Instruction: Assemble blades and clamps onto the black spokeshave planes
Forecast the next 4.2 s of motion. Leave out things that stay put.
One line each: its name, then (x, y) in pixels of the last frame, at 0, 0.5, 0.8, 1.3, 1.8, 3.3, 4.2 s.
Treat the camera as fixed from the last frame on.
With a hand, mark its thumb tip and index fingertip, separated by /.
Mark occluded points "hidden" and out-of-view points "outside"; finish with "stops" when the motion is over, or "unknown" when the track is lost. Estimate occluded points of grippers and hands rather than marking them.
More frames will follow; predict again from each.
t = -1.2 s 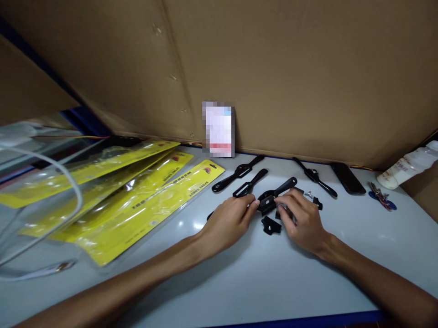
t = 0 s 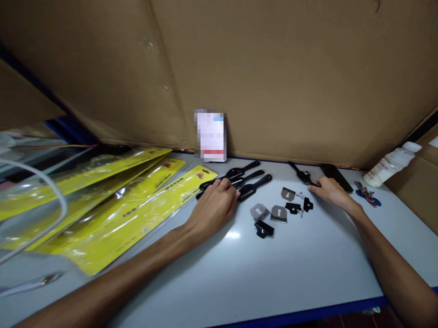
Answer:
black spokeshave plane: (305, 178) (294, 174) (276, 203) (270, 210) (245, 181) (266, 213) (262, 205)
left hand: (239, 192)/(235, 202) (246, 191)/(245, 178) (261, 213)/(250, 211) (262, 214)/(252, 229) (247, 186)/(242, 202) (259, 216)/(254, 225) (256, 208)/(253, 223)
right hand: (310, 187)/(316, 193) (302, 180)/(313, 187) (290, 203)/(298, 209) (287, 196)/(289, 200) (258, 235)/(242, 221) (274, 211)/(278, 224) (278, 211)/(260, 205)

